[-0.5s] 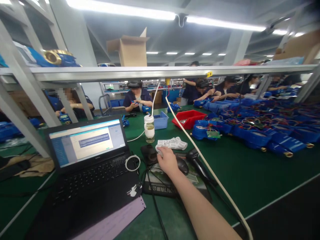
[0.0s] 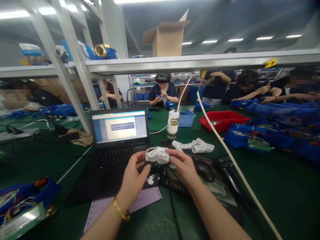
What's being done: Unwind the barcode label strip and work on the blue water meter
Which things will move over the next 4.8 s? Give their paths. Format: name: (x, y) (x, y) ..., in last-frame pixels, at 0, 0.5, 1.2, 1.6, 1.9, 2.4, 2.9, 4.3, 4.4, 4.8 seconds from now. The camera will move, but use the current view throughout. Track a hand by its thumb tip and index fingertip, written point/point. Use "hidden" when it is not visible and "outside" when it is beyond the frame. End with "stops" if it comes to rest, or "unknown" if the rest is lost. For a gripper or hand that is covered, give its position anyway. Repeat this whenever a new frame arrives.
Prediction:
white barcode label strip: (158, 155) (158, 161) (154, 163) (151, 159) (151, 161) (155, 158) (160, 162) (163, 157) (163, 157) (158, 157)
left hand: (148, 165)/(146, 155) (147, 164)/(146, 157) (153, 170)/(153, 168) (144, 161)/(142, 160) (142, 159)/(142, 156) (147, 163)/(149, 155) (146, 163)/(146, 162) (156, 179)/(159, 181) (161, 183)/(168, 180) (160, 178)/(165, 168)
right hand: (169, 158)/(167, 152) (166, 160)/(163, 157) (163, 166)/(160, 153) (170, 167)/(161, 151) (167, 163)/(161, 155) (169, 158)/(166, 157) (171, 159)/(165, 158) (172, 159)/(169, 148) (170, 160)/(168, 149) (166, 163)/(164, 150)

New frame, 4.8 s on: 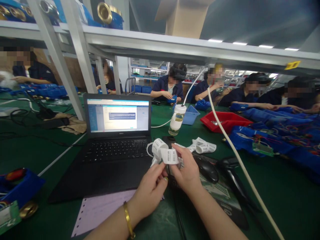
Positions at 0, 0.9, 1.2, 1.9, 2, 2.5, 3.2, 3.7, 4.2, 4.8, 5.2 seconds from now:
white barcode label strip: (165, 154) (153, 156) (157, 154) (162, 157) (162, 157) (155, 156) (153, 155) (154, 154) (155, 156) (151, 151) (154, 149)
left hand: (166, 178)/(172, 167) (142, 153)/(141, 152) (149, 157)/(148, 149) (166, 175)/(164, 162) (166, 174)/(162, 163) (155, 161)/(151, 163) (157, 162)/(156, 160) (154, 159)/(155, 154) (147, 156)/(148, 152) (134, 150)/(134, 149) (146, 153)/(146, 146)
right hand: (173, 161)/(171, 146) (170, 170)/(164, 162) (171, 164)/(169, 161) (172, 157)/(166, 156) (173, 157)/(166, 156) (168, 162)/(163, 160) (164, 169)/(162, 164) (169, 165)/(165, 161) (172, 164)/(170, 156) (176, 164)/(172, 147) (176, 159)/(172, 150)

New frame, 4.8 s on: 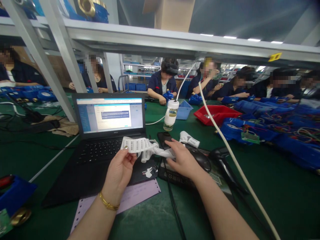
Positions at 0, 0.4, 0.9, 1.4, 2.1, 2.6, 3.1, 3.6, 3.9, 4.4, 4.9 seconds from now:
white barcode label strip: (146, 148) (148, 145) (143, 155) (143, 155) (145, 153) (144, 150) (151, 148) (149, 151) (144, 149) (150, 150) (144, 154)
left hand: (128, 148)/(128, 147) (140, 150)/(140, 143) (158, 161)/(159, 152) (145, 153)/(146, 148) (160, 166)/(159, 162) (135, 149)/(135, 146) (152, 161)/(150, 149) (152, 161)/(149, 162) (139, 151)/(137, 153) (159, 170)/(159, 166) (132, 148)/(129, 147)
right hand: (171, 159)/(166, 143) (170, 154)/(166, 145) (157, 167)/(154, 153) (161, 166)/(156, 152) (158, 163)/(159, 149) (163, 161)/(159, 152) (167, 152)/(165, 154) (162, 163)/(157, 155) (159, 168)/(156, 166) (164, 157)/(162, 161) (160, 176)/(155, 156)

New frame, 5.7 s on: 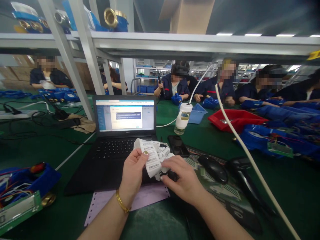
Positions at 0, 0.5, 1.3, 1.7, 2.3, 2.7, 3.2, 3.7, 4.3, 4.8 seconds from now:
white barcode label strip: (154, 157) (155, 155) (158, 155) (155, 151) (155, 154) (163, 148) (154, 153) (152, 153) (152, 154) (155, 154)
left hand: (150, 152)/(148, 154) (168, 168)/(168, 164) (165, 166)/(163, 166) (158, 157)/(154, 159) (146, 150)/(144, 154) (149, 151)/(147, 155) (160, 158)/(158, 162) (160, 159)/(163, 165) (160, 161)/(160, 170) (158, 162)/(160, 170)
right hand: (165, 175)/(161, 168) (175, 158)/(172, 158) (172, 164)/(172, 165) (172, 159)/(171, 159) (168, 174)/(165, 154) (201, 152)/(198, 132) (170, 165)/(167, 160) (170, 166)/(167, 162) (172, 167)/(167, 166) unknown

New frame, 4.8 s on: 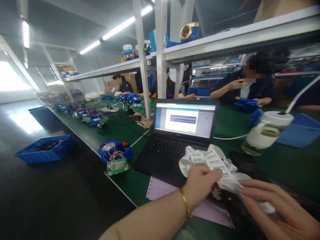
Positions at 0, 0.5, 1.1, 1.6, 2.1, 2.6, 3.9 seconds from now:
white barcode label strip: (213, 164) (216, 167) (216, 170) stops
single small barcode sticker: hidden (249, 182) (158, 140) (129, 136) (129, 135) (128, 137) (116, 146)
left hand: (221, 174)/(222, 184) (132, 186)/(141, 172) (107, 162)/(112, 158) (104, 138)/(110, 144) (103, 134)/(109, 140) stops

